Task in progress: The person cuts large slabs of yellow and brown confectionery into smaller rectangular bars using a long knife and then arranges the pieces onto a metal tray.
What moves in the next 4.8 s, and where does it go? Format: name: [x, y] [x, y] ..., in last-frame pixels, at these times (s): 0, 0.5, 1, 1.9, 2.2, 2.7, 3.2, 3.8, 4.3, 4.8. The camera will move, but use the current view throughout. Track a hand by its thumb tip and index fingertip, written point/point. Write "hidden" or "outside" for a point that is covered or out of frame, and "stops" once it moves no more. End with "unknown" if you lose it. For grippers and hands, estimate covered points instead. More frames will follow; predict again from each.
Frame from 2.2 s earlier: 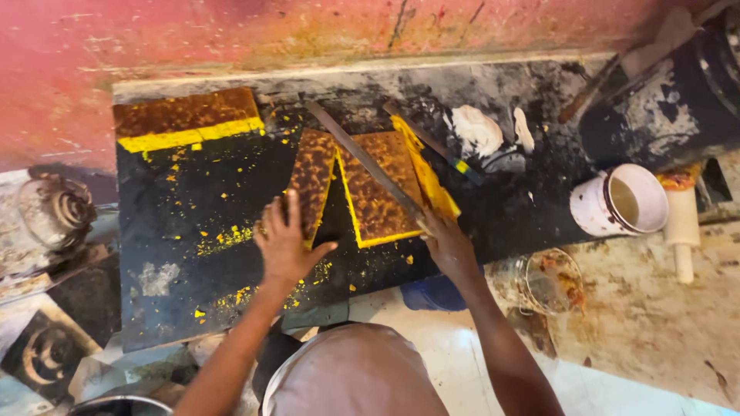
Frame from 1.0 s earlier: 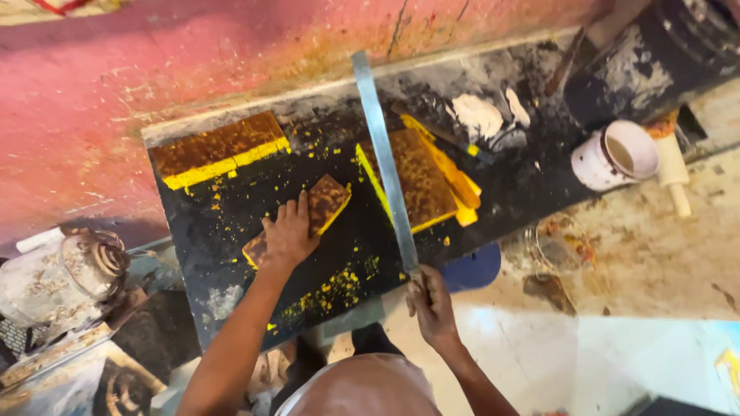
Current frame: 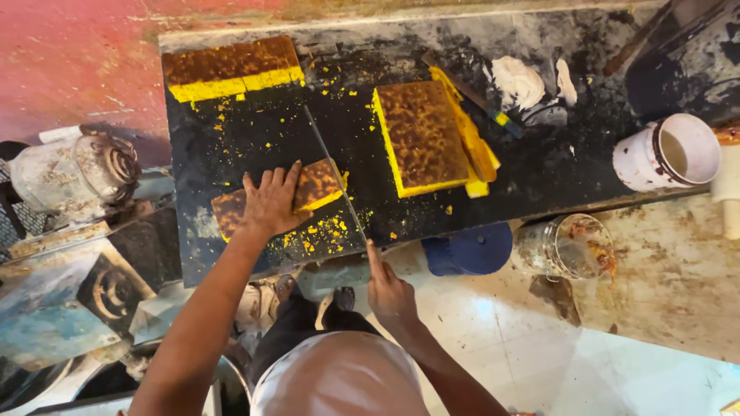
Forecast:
long knife: [345, 192] [335, 184] [350, 214] [344, 221] [332, 179] [316, 173] [330, 204] [316, 177] [311, 169] [303, 178]
left hand: [312, 213]/[298, 156] [323, 174]/[311, 153] [322, 172]/[311, 155] [322, 172]/[305, 156] [306, 172]/[292, 156] [306, 173]/[291, 162] [304, 173]/[291, 164] [304, 174]/[291, 164] [297, 176]/[283, 163] [296, 178]/[283, 168]
right hand: [374, 279]/[375, 241] [366, 275]/[365, 234] [385, 306]/[379, 264] [380, 302]/[371, 264] [364, 276]/[363, 235] [347, 267]/[346, 225] [364, 292]/[355, 252] [351, 267]/[347, 228] [349, 273]/[345, 232] [335, 263]/[332, 221]

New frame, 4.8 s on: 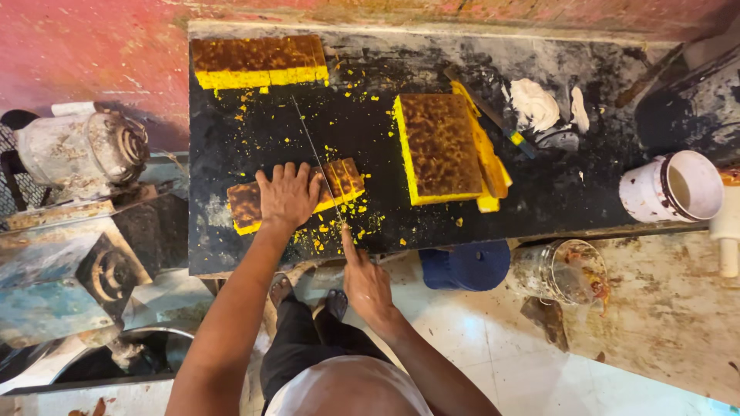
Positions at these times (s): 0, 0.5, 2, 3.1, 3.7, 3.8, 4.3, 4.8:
long knife: [325, 177] [321, 176] [308, 177] [307, 187] [317, 217] [317, 217] [297, 179] [312, 217]
left hand: [317, 177]/[304, 166] [316, 179]/[304, 169] [305, 182]/[294, 172] [298, 184]/[287, 173] [295, 184]/[285, 173] [295, 184]/[284, 174] [289, 186]/[279, 176] [288, 186]/[280, 177]
right hand: [349, 265]/[349, 223] [346, 262]/[347, 219] [335, 264]/[334, 221] [337, 282]/[334, 237] [340, 296]/[336, 256] [342, 299]/[338, 260] [324, 279]/[322, 235] [336, 306]/[332, 265]

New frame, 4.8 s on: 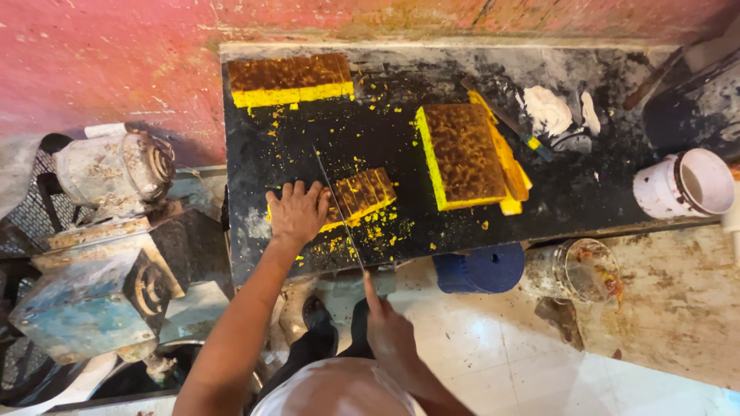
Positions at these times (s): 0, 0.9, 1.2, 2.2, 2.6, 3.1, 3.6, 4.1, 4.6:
long knife: [347, 225] [342, 217] [323, 191] [334, 221] [337, 225] [334, 199] [332, 191] [328, 188] [332, 204]
yellow and brown cake slab: [331, 203] [332, 205] [331, 204] [333, 205] [333, 202] [340, 203] [346, 198] stops
right hand: [373, 311]/[368, 271] [367, 297]/[362, 258] [349, 283]/[348, 238] [355, 298]/[351, 258] [362, 307]/[357, 266] [360, 291]/[360, 250] [358, 280]/[357, 237] [353, 275]/[353, 234] [357, 291]/[355, 255]

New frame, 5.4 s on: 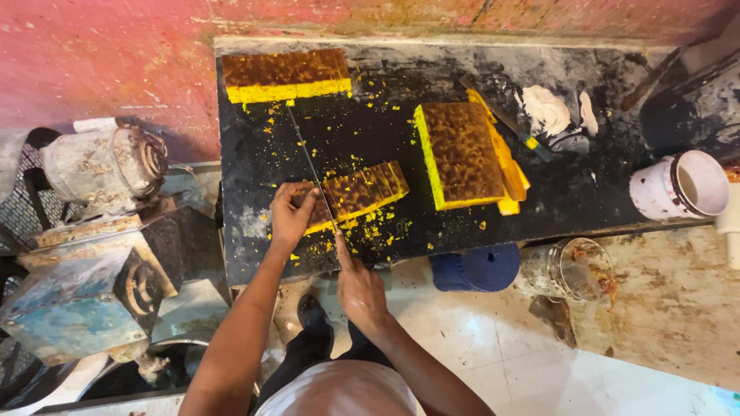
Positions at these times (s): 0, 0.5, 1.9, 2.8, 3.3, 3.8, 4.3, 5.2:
long knife: [320, 188] [316, 186] [311, 192] [322, 225] [319, 216] [303, 196] [311, 215] [308, 203]
left hand: [315, 191]/[309, 187] [315, 191]/[308, 189] [307, 197]/[298, 189] [307, 197]/[300, 191] [306, 196]/[299, 190] [301, 203]/[292, 188] [302, 205]/[298, 196] [300, 211]/[290, 192]
right hand: [344, 274]/[344, 231] [343, 273]/[343, 232] [333, 283]/[334, 239] [343, 295]/[339, 253] [344, 304]/[343, 263] [326, 285]/[328, 238] [335, 299]/[331, 252] [334, 298]/[333, 252]

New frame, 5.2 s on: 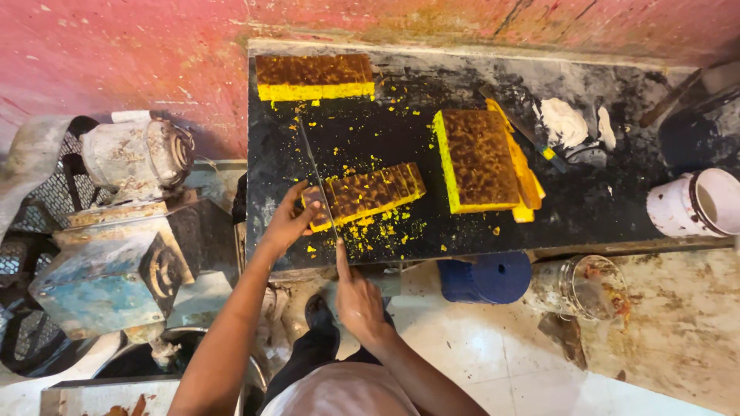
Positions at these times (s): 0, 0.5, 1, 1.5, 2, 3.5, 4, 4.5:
long knife: [326, 199] [312, 195] [316, 205] [309, 191] [321, 177] [446, 171] stops
yellow and brown cake slab: [364, 195] [361, 196] [363, 195] [363, 195] [370, 191] [370, 196] [320, 108] [327, 100]
left hand: [318, 206]/[308, 187] [311, 205]/[307, 190] [310, 205]/[310, 193] [310, 206]/[306, 191] [297, 208]/[294, 189] [359, 218]/[350, 177] [311, 118]/[300, 79] [309, 119]/[298, 66]
right hand: [346, 292]/[348, 246] [333, 284]/[333, 236] [333, 291]/[336, 244] [332, 285]/[333, 238] [346, 264]/[353, 226] [404, 205]/[391, 170] [356, 122]/[343, 76] [359, 113]/[376, 60]

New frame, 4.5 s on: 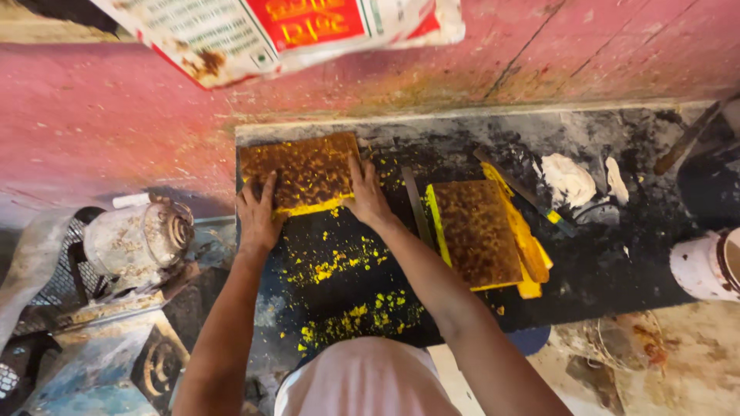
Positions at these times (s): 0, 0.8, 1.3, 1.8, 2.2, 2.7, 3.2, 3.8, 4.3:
long knife: [420, 220] [420, 220] [420, 220] [420, 220] [420, 220] [420, 220] [447, 247] [385, 322] [343, 309]
yellow and brown cake slab: [460, 236] [460, 236] [460, 236] [455, 234] [464, 224] [440, 204] [386, 228] [158, 371] [174, 374]
left hand: [287, 215]/[272, 170] [317, 280]/[312, 256] [416, 276]/[404, 244] [427, 260]/[416, 244] [396, 263]/[415, 259] [427, 197]/[445, 182] [370, 217]/[396, 200] [155, 335]/[195, 307] [154, 347]/[199, 326]
right hand: [341, 201]/[354, 151] [351, 373]/[338, 343] [443, 282]/[469, 261] [480, 272]/[462, 277] [483, 250]/[463, 253] [497, 280]/[481, 273] [435, 288]/[446, 259] [386, 341]/[393, 340] [359, 338]/[355, 305]

